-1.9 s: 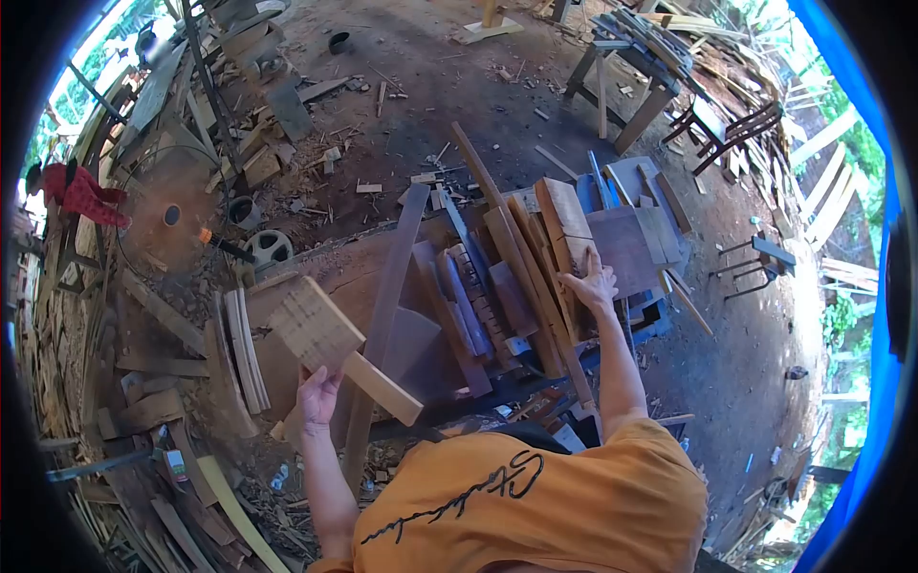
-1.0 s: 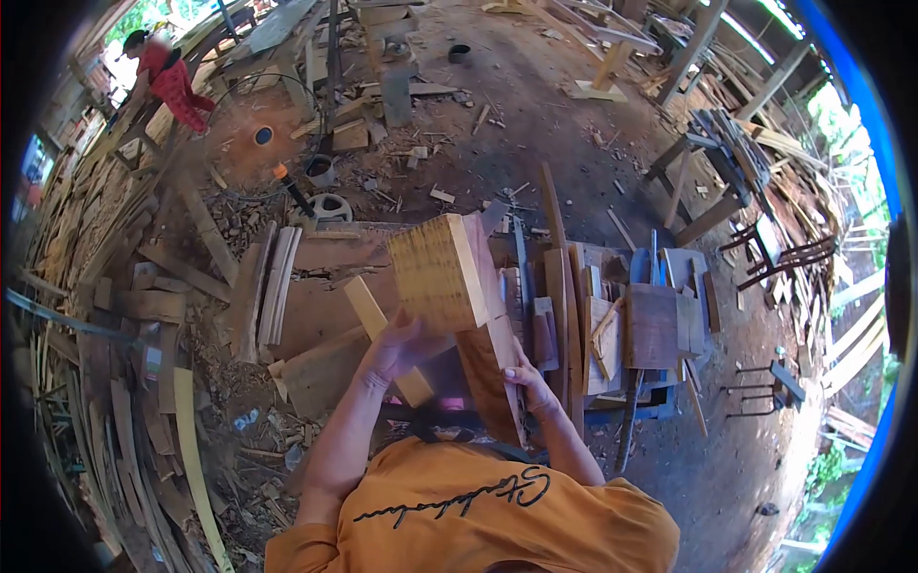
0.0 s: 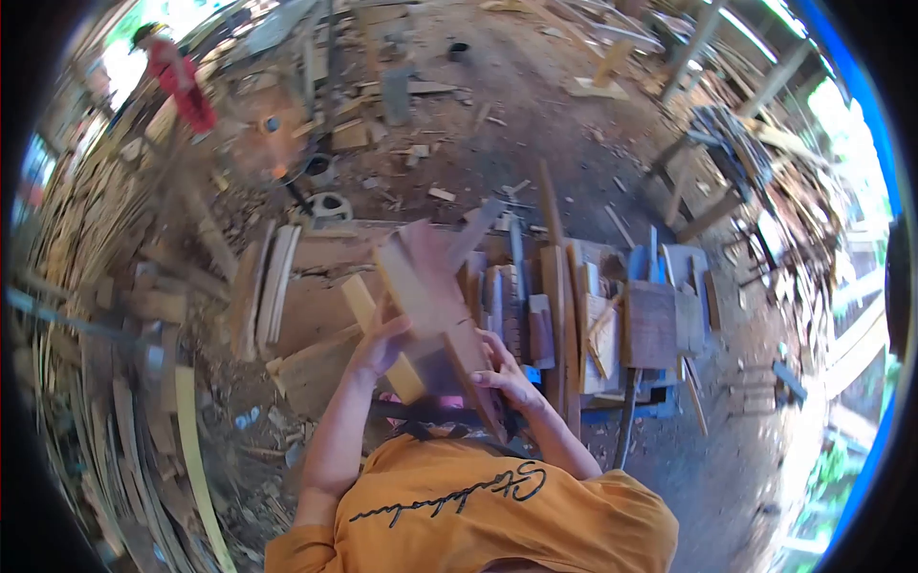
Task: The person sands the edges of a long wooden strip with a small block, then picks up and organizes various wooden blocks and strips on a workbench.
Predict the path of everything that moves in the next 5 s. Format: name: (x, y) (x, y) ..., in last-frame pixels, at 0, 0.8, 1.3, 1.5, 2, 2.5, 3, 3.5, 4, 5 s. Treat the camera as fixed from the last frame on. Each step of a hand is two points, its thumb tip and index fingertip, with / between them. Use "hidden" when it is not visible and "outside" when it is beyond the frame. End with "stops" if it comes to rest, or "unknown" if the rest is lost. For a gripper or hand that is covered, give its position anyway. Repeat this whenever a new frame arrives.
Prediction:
square pale wooden block: (407, 282) (306, 316) (306, 301) (309, 295) (306, 304) (298, 295) (295, 305) (287, 315) stops
thick rough-edged wooden slab: (459, 329) (612, 313) (609, 313) stops
short pale wooden strip: (382, 338) (382, 338) (382, 338) (382, 338) (366, 331) (354, 311) (327, 305) (327, 308) stops
short tan wooden strip: hidden hidden hidden hidden (240, 293) (240, 293) (240, 293) (240, 293) (244, 279) (293, 329)
left hand: (409, 322)/(407, 284) (281, 321)/(301, 309) (283, 303)/(299, 299) (292, 303)/(303, 299) (290, 311)/(300, 305) (302, 317)/(289, 290) (301, 318)/(294, 294) (244, 301)/(235, 299) (249, 301)/(241, 299) (296, 331)/(292, 326)
right hand: (472, 379)/(470, 331) (597, 348)/(630, 329) (585, 341)/(622, 324) (574, 342)/(610, 319) (380, 363)/(395, 322) (380, 366)/(384, 326) (360, 349)/(357, 312) (352, 338)/(360, 306) (357, 328)/(365, 313) (362, 332)/(367, 318)

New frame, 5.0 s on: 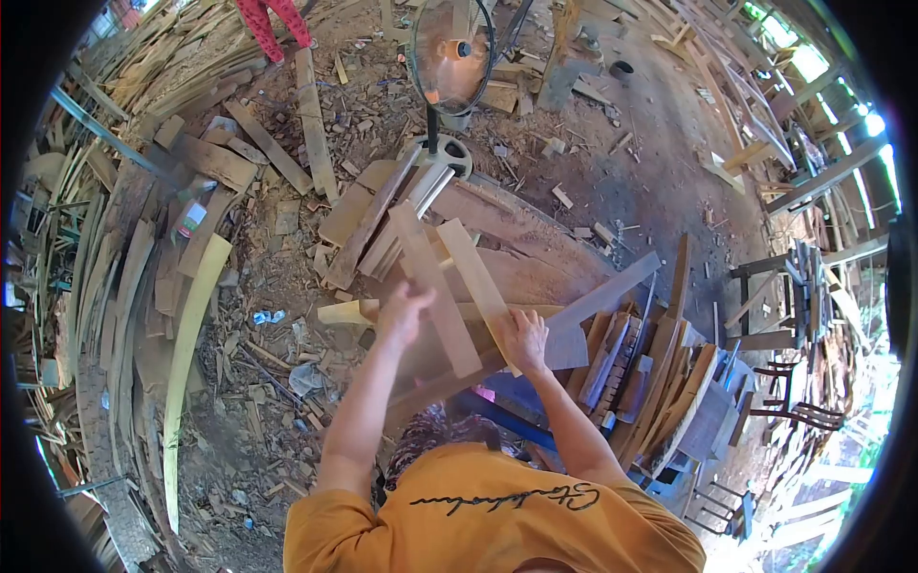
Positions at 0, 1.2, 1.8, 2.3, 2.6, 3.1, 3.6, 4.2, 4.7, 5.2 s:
short pale wooden strip: (480, 286) (488, 299) (485, 291) (484, 292) (486, 297) (485, 296) (488, 298) (493, 304) (492, 300) (490, 297)
short tan wooden strip: (435, 289) (468, 313) stops
long dark wooden strip: (509, 348) (509, 348) (509, 348) (509, 348) (509, 348) (509, 348) (509, 348) (516, 337) (504, 354) (553, 389)
left hand: (431, 290)/(424, 280) (470, 309)/(435, 295) (471, 307)/(450, 299) (469, 308)/(453, 296) (469, 310)/(451, 296) (471, 309)/(454, 298) (465, 336)/(441, 313) (461, 320)/(512, 308) (466, 316)/(509, 302) (471, 320)/(511, 301)
right hand: (501, 323)/(509, 311) (549, 341)/(556, 334) (511, 328)/(521, 308) (489, 300)/(500, 276) (470, 260)/(477, 236) (469, 256)/(474, 238) (558, 331)/(561, 328) (456, 396)/(455, 380) (464, 389)/(465, 379) (537, 407)/(541, 396)

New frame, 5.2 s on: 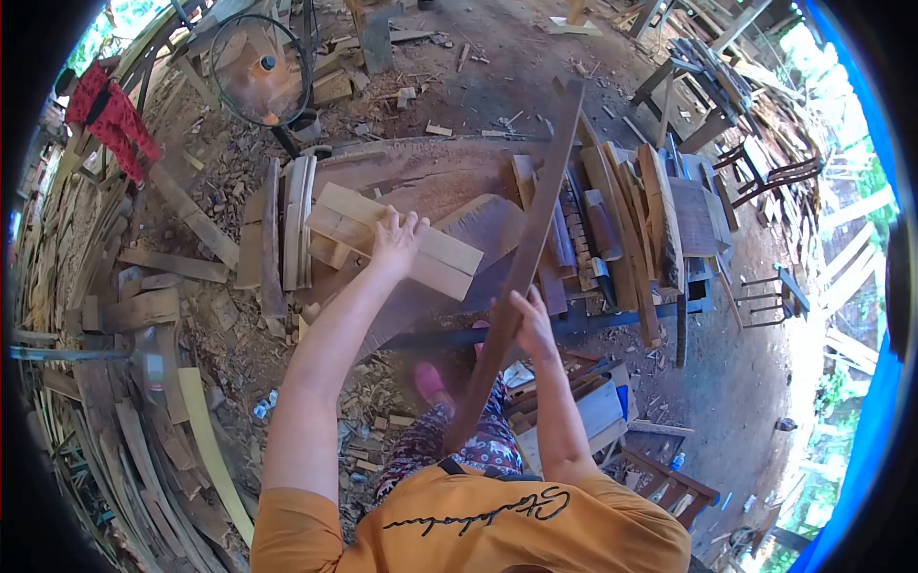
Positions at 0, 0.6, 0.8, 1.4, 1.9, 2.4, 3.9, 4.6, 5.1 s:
long dark wooden strip: (522, 272) (626, 188) (560, 205) (370, 294) (374, 274) (373, 275) (364, 261) (350, 262) (344, 257)
left hand: (399, 259)/(423, 218) (435, 293)/(431, 233) (423, 287)/(391, 251) (346, 272)/(332, 273) (356, 267)/(314, 265) (357, 267)/(319, 265) (360, 270)/(315, 267) (359, 267)/(315, 264) (356, 268)/(313, 258)
right hand: (515, 293)/(512, 282) (610, 245)/(607, 238) (567, 310)/(574, 312) (502, 379)/(517, 361) (502, 359)/(518, 343) (499, 356)/(513, 338) (363, 203)/(360, 189) (401, 265)/(397, 231) (471, 324)/(487, 296)

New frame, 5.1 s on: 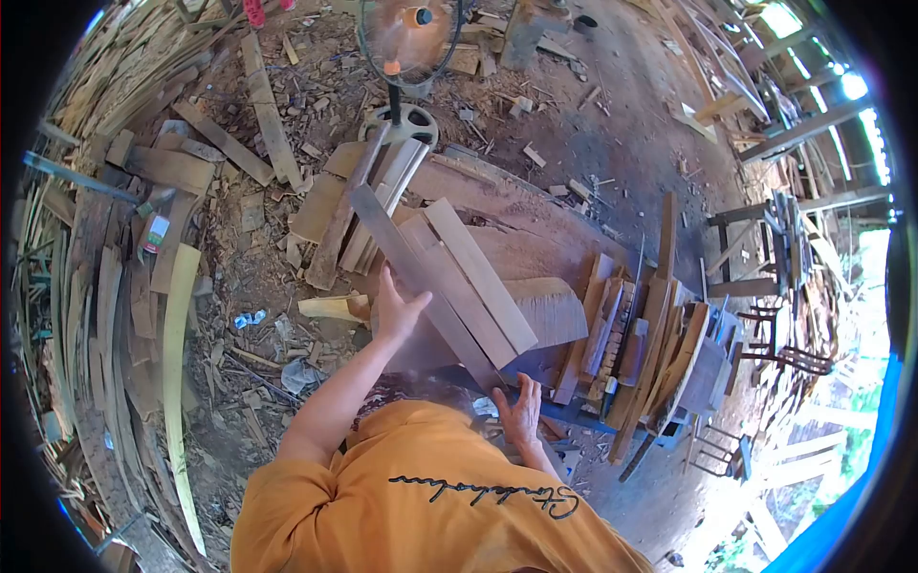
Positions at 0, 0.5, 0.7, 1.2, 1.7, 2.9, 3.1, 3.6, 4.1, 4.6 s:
long dark wooden strip: (430, 298) (436, 305) (435, 304) (437, 306) (476, 349) (433, 305) (434, 301) (432, 305) (533, 297) (622, 319)
left hand: (426, 295)/(387, 260) (428, 292)/(382, 257) (427, 292)/(383, 256) (399, 252)/(373, 221) (410, 238)/(405, 207) unknown
right hand: (497, 391)/(521, 375) (487, 399)/(508, 379) (488, 399)/(510, 379) (489, 398)/(509, 379) (490, 400)/(509, 381) (490, 397)/(508, 379) (489, 397)/(508, 379) (486, 407)/(505, 397) (533, 412)/(547, 406) (586, 406)/(592, 409)

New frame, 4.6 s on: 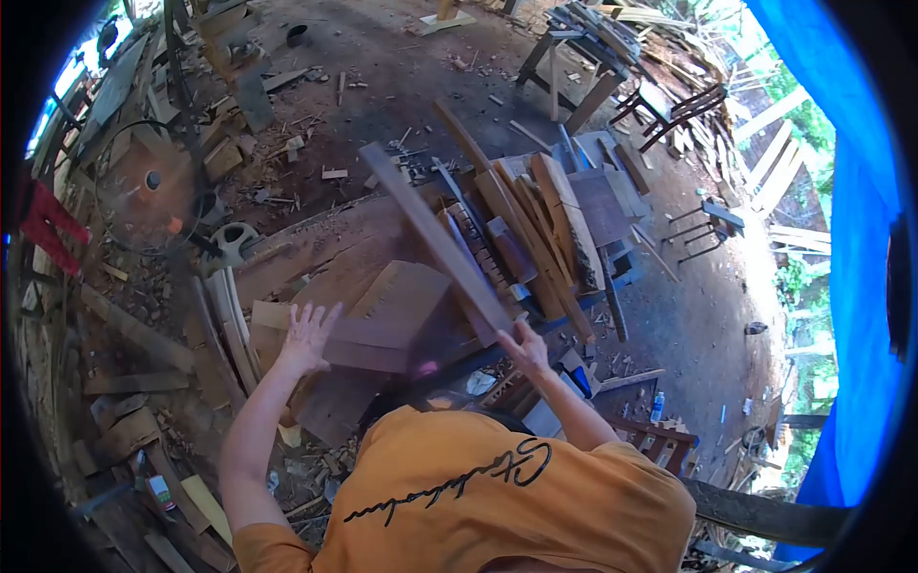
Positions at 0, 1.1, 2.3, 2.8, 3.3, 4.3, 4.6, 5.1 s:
short pale wooden strip: (333, 324) (332, 342) (199, 346) (209, 374) stops
short tan wooden strip: (330, 350) (332, 359) (196, 355) (202, 383) stops
long dark wooden strip: (446, 249) (515, 227) (521, 241) stops
short pinkish wooden strip: (238, 324) (238, 324) (238, 324) (238, 324) (251, 322) (250, 325) (250, 315) (252, 350)
left hand: (326, 373)/(335, 306) (322, 359)/(328, 327) (216, 370)/(198, 366) (243, 347)/(217, 338) (263, 351)/(241, 343) (256, 349)/(243, 343) (256, 339)/(250, 337) (250, 378)/(242, 367)
right hand: (498, 334)/(513, 328) (527, 265)/(544, 253) (502, 384)/(503, 365) (469, 397)/(468, 380) (473, 411)/(475, 396) (473, 427)/(475, 413) (470, 426)/(470, 414) (422, 399)/(417, 388)

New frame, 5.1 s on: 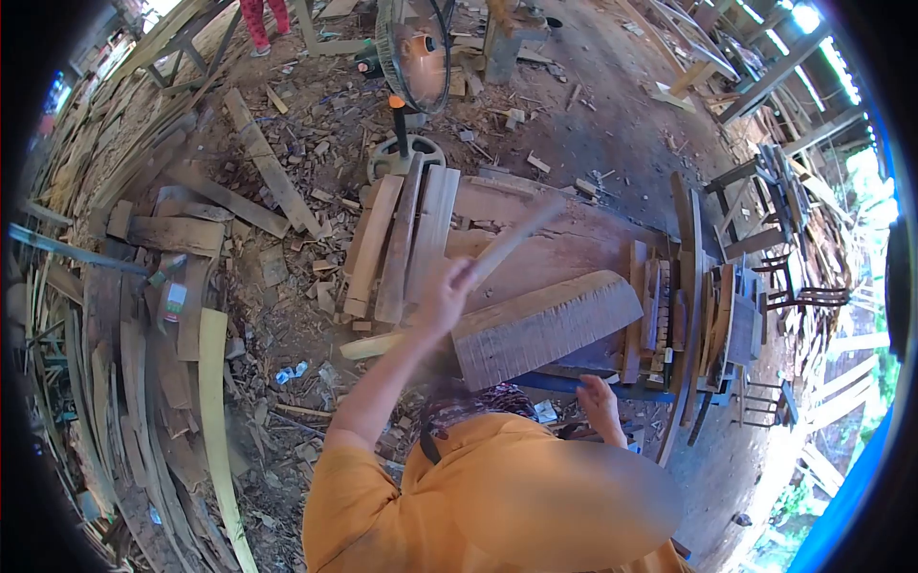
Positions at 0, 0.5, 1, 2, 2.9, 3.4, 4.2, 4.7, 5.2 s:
square pale wooden block: (489, 259) (489, 259) (489, 259) (489, 259) (488, 259) (479, 245) (588, 268) (610, 286) (568, 306)
short pinkish wooden strip: (495, 255) (557, 347) (558, 347) (451, 220) (489, 231) stops
dark square wooden board: (743, 329) (743, 329) (743, 329) (743, 329) (743, 329) (730, 330) (756, 321) (704, 316) (627, 329)
left hand: (474, 276)/(472, 262) (537, 363)/(551, 350) (515, 367)/(526, 327) (439, 256)/(431, 243) (515, 264)/(494, 230) (488, 258)/(474, 227) (611, 266)/(591, 245) (631, 285)/(606, 269) (588, 293)/(569, 287)
right hand: (580, 391)/(582, 380) (658, 352)/(614, 328) (626, 350)/(611, 343) (581, 376)/(577, 370) (729, 370)/(730, 368) (734, 354)/(725, 360) (770, 332)/(771, 345) (740, 322)/(730, 325) (647, 315)/(638, 318)

